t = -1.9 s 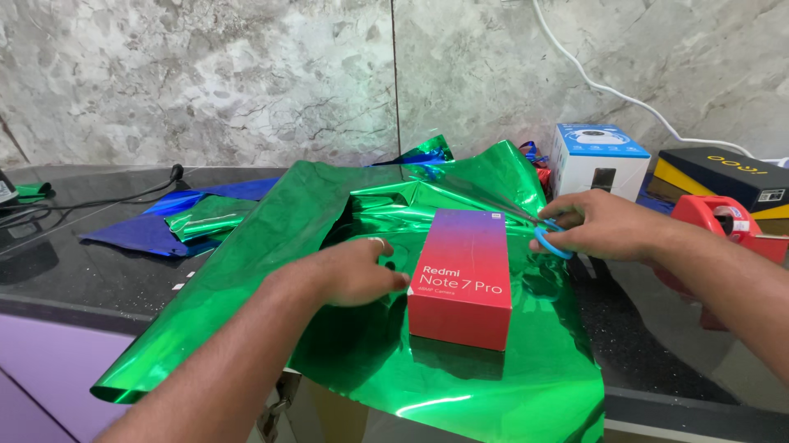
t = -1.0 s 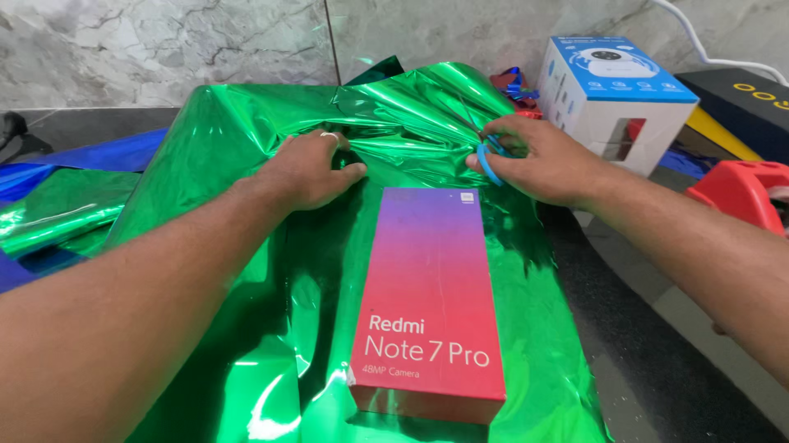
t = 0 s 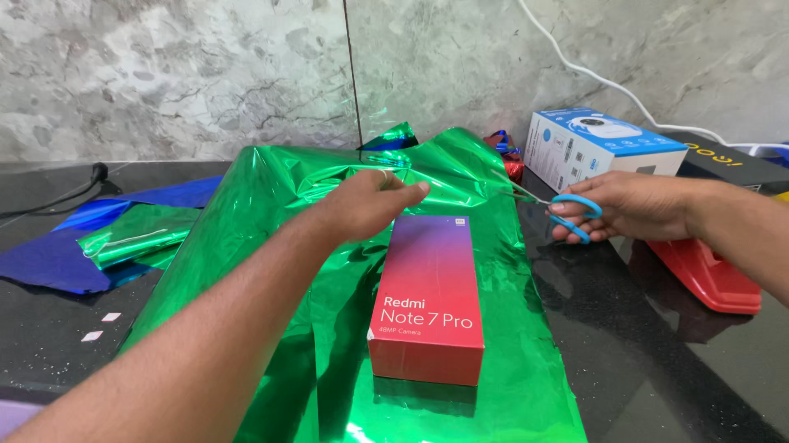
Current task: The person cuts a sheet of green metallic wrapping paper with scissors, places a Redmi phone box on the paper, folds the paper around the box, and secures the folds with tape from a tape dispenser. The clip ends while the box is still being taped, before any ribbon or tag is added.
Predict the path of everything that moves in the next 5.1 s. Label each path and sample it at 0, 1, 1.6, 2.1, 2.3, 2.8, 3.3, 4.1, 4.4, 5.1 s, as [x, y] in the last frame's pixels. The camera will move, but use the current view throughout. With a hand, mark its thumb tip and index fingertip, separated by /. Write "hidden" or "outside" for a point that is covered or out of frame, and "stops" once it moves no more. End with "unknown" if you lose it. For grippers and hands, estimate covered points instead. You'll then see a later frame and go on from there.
blue-handled scissors: [561, 210] [592, 233] [603, 252] [620, 281] stops
green metallic wrapping paper sheet: [351, 277] [319, 273] [319, 273] [333, 298] [332, 298] [341, 306] [348, 287] [377, 272] [378, 271] [441, 239]
blue and white camera box: [602, 150] [628, 178] stops
left hand: [425, 190]/[401, 197] [440, 274]/[403, 284] [410, 261]/[367, 278] [256, 259]/[190, 229] [236, 269]/[179, 268] [249, 292]/[210, 268] [244, 240]/[240, 222] [364, 249]/[314, 235] [350, 268]/[308, 241] [348, 239]/[331, 204]
right hand: [559, 206]/[559, 218] [583, 209]/[579, 227] [598, 252]/[617, 245] [553, 216]/[548, 203] [497, 220]/[521, 234] [504, 248]/[517, 249] [520, 292]/[540, 299] [518, 237]/[545, 209] [530, 233]/[546, 204] [557, 254]/[580, 222]

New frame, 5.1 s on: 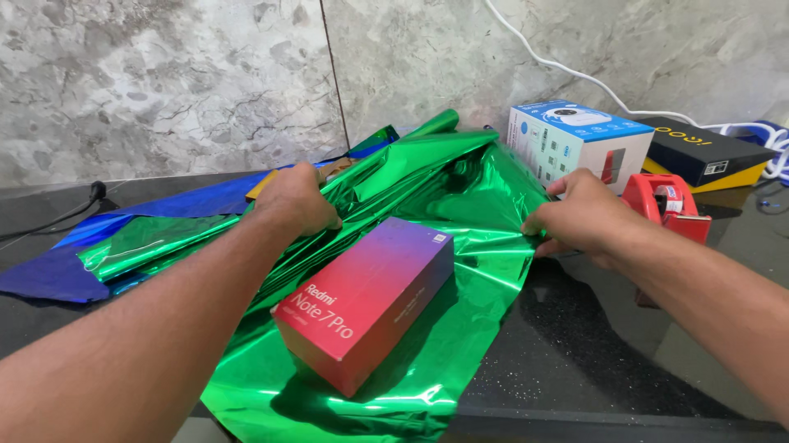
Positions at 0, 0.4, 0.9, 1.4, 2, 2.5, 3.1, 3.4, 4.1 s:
green metallic wrapping paper sheet: [419, 215] [433, 251] [428, 257] [419, 253] [417, 253] [419, 254] [428, 248] [421, 259] [410, 274]
left hand: [338, 227]/[320, 197] [348, 220]/[355, 177] [360, 226]/[367, 174] [371, 208]/[367, 152] [384, 209]/[388, 183] [394, 207]/[392, 180] [402, 190]/[397, 186] [351, 194]/[341, 198] [288, 251]/[290, 242]
right hand: [529, 226]/[549, 196] [515, 306]/[554, 262] [513, 236]/[548, 221] [432, 291]/[442, 251] [434, 301]/[437, 253] [429, 299]/[439, 247] [434, 301]/[441, 251] [442, 284]/[446, 229] [439, 285]/[458, 244]

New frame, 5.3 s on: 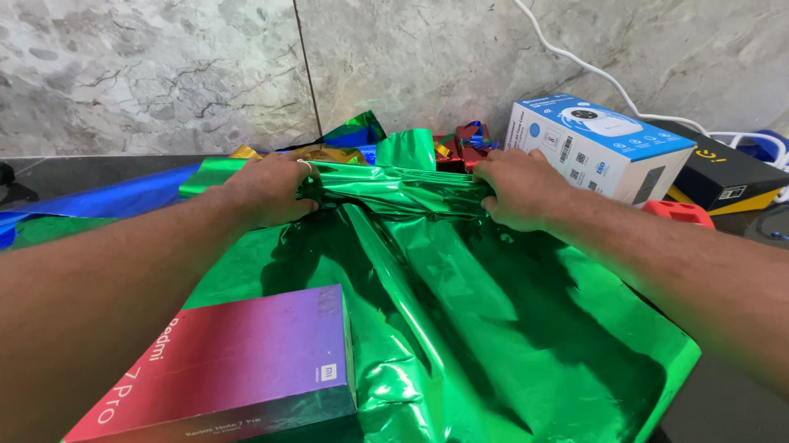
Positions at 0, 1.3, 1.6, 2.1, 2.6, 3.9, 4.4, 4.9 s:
blue-handled scissors: [646, 296] [646, 296] [646, 296] [646, 296] [646, 296] [646, 296] [713, 426] outside
green metallic wrapping paper sheet: [407, 277] [401, 256] [404, 253] [411, 255] [439, 295] [407, 328] [421, 332] [428, 352]
left hand: [311, 211]/[314, 180] [297, 154]/[281, 110] [318, 164]/[316, 135] [331, 146]/[330, 125] [465, 171]/[442, 155] [560, 334]/[521, 303] [595, 388]/[541, 319] [644, 438]/[573, 368]
right hand: [487, 208]/[478, 181] [463, 160]/[454, 109] [455, 177]/[448, 131] [543, 181]/[547, 159] [694, 283]/[672, 256] [630, 344]/[660, 316] [667, 380]/[737, 397] [745, 380]/outside

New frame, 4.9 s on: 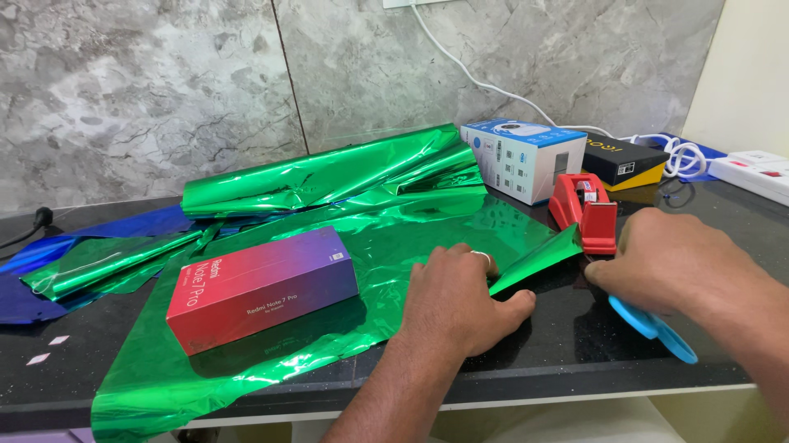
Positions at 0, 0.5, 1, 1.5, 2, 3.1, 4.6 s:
blue-handled scissors: [641, 317] [552, 248] [471, 234] [469, 238] [513, 245] [525, 295] [501, 324]
left hand: [527, 303]/[489, 282] [567, 244]/[509, 241] [515, 234]/[490, 243] [487, 215]/[484, 235] [468, 343]/[439, 293] [435, 288]/[420, 293] [443, 326]/[428, 308]
right hand: [595, 274]/[635, 279] [538, 204]/[555, 209] [481, 202]/[490, 212] [478, 230]/[463, 242] [521, 227]/[500, 251] [531, 271]/[521, 308] [490, 302]/[502, 341]

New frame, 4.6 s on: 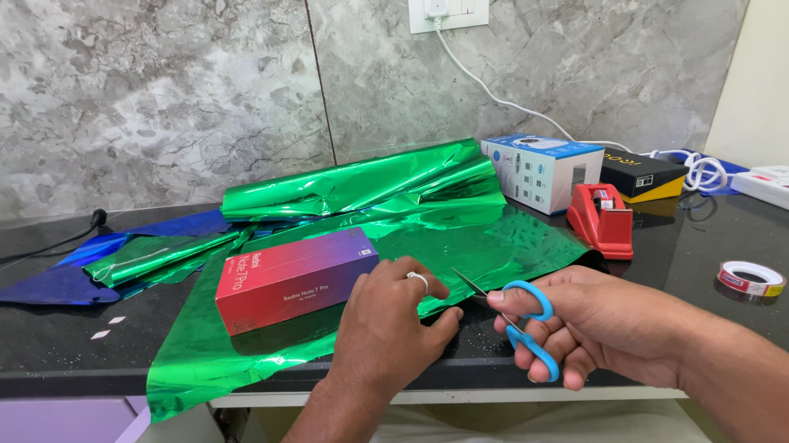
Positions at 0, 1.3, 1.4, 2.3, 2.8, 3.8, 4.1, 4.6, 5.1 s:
blue-handled scissors: [509, 315] [513, 310] [513, 310] [519, 318] [520, 318] [508, 312] [500, 302] [495, 303] [488, 295]
right hand: [498, 293]/[510, 331] [504, 288]/[515, 326] [506, 288]/[515, 326] [501, 294]/[514, 333] [502, 294]/[515, 336] [485, 282]/[498, 316] [484, 279]/[492, 307] [477, 279]/[486, 307] [468, 273]/[478, 297]

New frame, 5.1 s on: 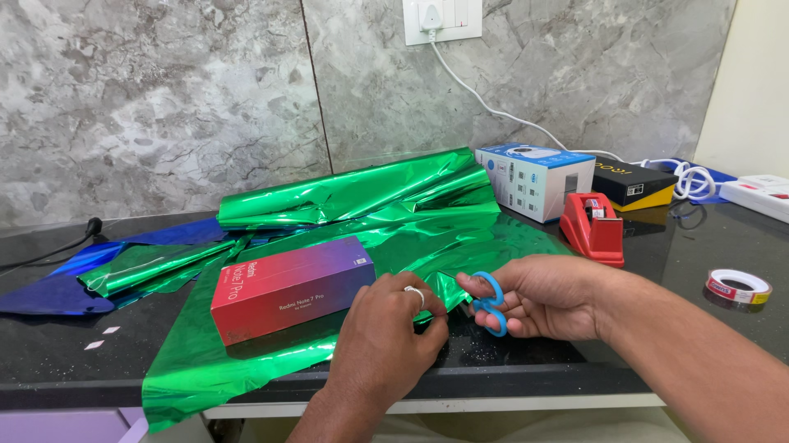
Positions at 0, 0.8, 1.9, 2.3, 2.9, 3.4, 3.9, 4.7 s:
blue-handled scissors: [483, 300] [472, 284] [460, 272] [461, 276] [449, 258] [444, 254] [445, 254] [435, 250]
right hand: [463, 278]/[473, 302] [454, 264]/[466, 283] [441, 254]/[454, 265] [439, 260]/[453, 270] [430, 244]/[446, 255] [426, 244]/[441, 255] [426, 243]/[441, 253] [415, 237]/[433, 247]

